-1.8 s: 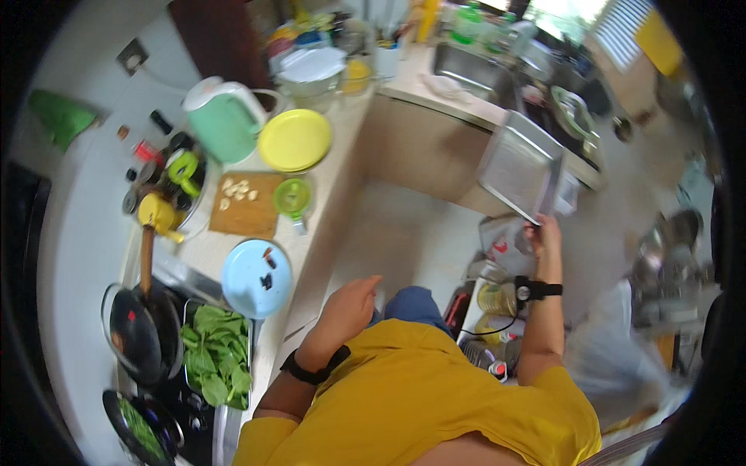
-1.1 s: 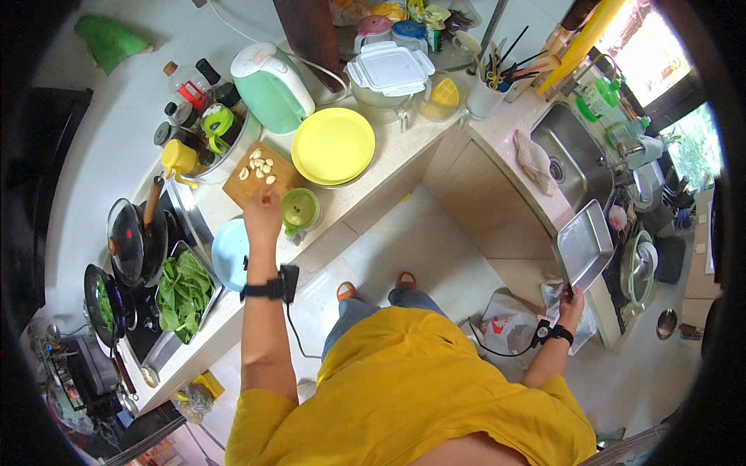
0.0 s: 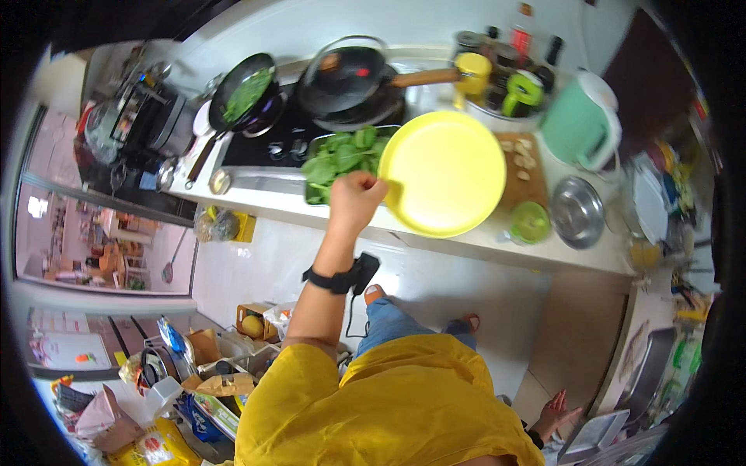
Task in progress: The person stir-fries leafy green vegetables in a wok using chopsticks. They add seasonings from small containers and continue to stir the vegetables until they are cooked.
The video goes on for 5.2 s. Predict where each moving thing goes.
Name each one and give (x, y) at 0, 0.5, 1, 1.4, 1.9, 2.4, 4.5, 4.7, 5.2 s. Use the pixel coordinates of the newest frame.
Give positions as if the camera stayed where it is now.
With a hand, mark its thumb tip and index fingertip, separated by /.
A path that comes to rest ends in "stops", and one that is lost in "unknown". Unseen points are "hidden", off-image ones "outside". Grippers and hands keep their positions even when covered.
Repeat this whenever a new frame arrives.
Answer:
yellow plate: (443, 174) (233, 227) (196, 210) (215, 178) (200, 168) stops
pair of long dark chopsticks: hidden (234, 124) (234, 124) (234, 124) (228, 118) (220, 118) (246, 95) stops
left hand: (381, 185)/(375, 190) (220, 252)/(223, 258) (187, 234)/(190, 240) (203, 195)/(203, 202) (201, 177)/(215, 176) (201, 178)/(212, 167) (196, 174)/(205, 168) stops
right hand: (584, 405)/(566, 395) (415, 250)/(409, 253) (269, 183)/(273, 178) (259, 161)/(282, 142) (230, 123)/(231, 117) (220, 118)/(225, 115) (249, 85)/(254, 86) stops

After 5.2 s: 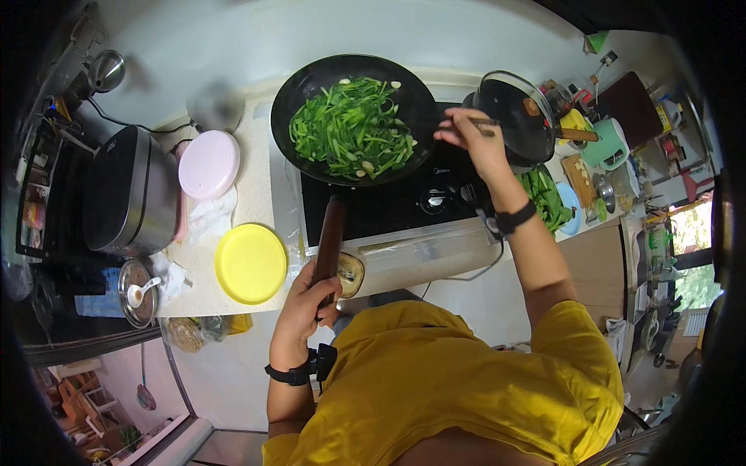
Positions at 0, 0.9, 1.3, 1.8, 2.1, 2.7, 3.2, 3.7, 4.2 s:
pair of long dark chopsticks: (437, 125) (369, 125) (439, 101) (443, 136) (440, 125) (438, 117) (442, 127) (450, 126) (452, 105)
right hand: (457, 115)/(448, 114) (395, 116)/(384, 114) (461, 94)/(451, 92) (476, 120)/(464, 121) (467, 110)/(458, 114) (468, 108)/(456, 105) (479, 119)/(465, 117) (476, 116)/(465, 115) (480, 100)/(470, 96)

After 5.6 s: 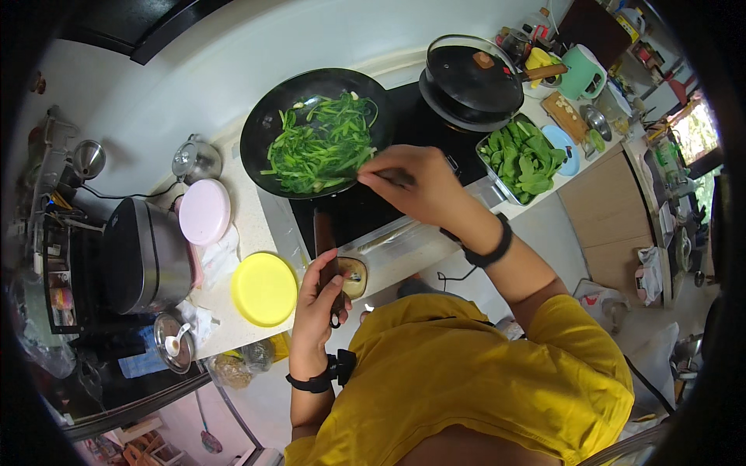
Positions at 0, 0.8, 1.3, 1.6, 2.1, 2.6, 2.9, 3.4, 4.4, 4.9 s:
black wok of greens with wooden handle: (317, 133) (315, 133) (315, 133) (313, 136) (304, 143) (299, 136) (293, 91) (302, 120) (266, 104) (300, 125)
pair of long dark chopsticks: (373, 175) (378, 145) (317, 258) (309, 259) (241, 338) (209, 367) (219, 339) (239, 347) (220, 326) (232, 335)
left hand: (337, 279)/(334, 253) (330, 276)/(338, 258) (322, 259)/(351, 257) (322, 264)/(343, 266) (247, 343)/(266, 347) (240, 377)/(258, 379) (253, 358)/(271, 361) (269, 364)/(286, 367) (257, 352)/(275, 357) (262, 354)/(281, 357)
right hand: (370, 181)/(371, 175) (388, 154)/(383, 140) (346, 307)/(327, 295) (360, 282)/(356, 251) (338, 249)/(346, 254) (375, 266)/(386, 271) (383, 204)/(386, 204) (412, 231)/(410, 228) (380, 190)/(385, 192) (406, 230)/(407, 225)

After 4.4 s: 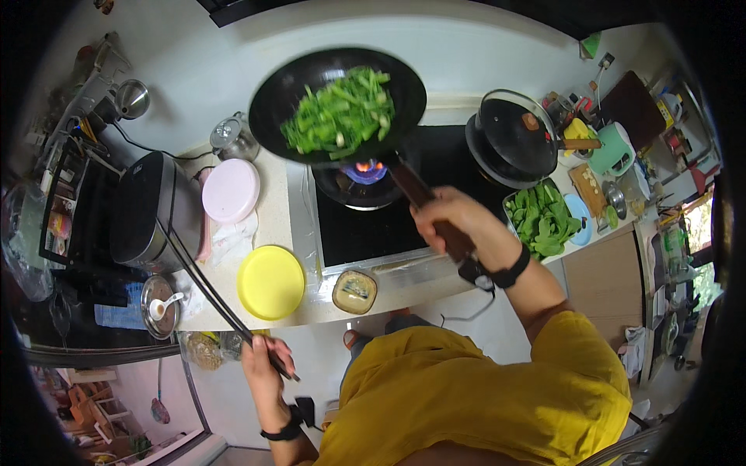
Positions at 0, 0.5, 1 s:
black wok of greens with wooden handle: (338, 107) (360, 137) (363, 134)
pair of long dark chopsticks: (221, 305) (230, 317) (254, 322)
left hand: (252, 341)/(268, 349) (257, 343)/(274, 351) (279, 351)/(292, 360)
right hand: (422, 218)/(424, 221) (432, 260)/(432, 256) (442, 261)/(438, 257)

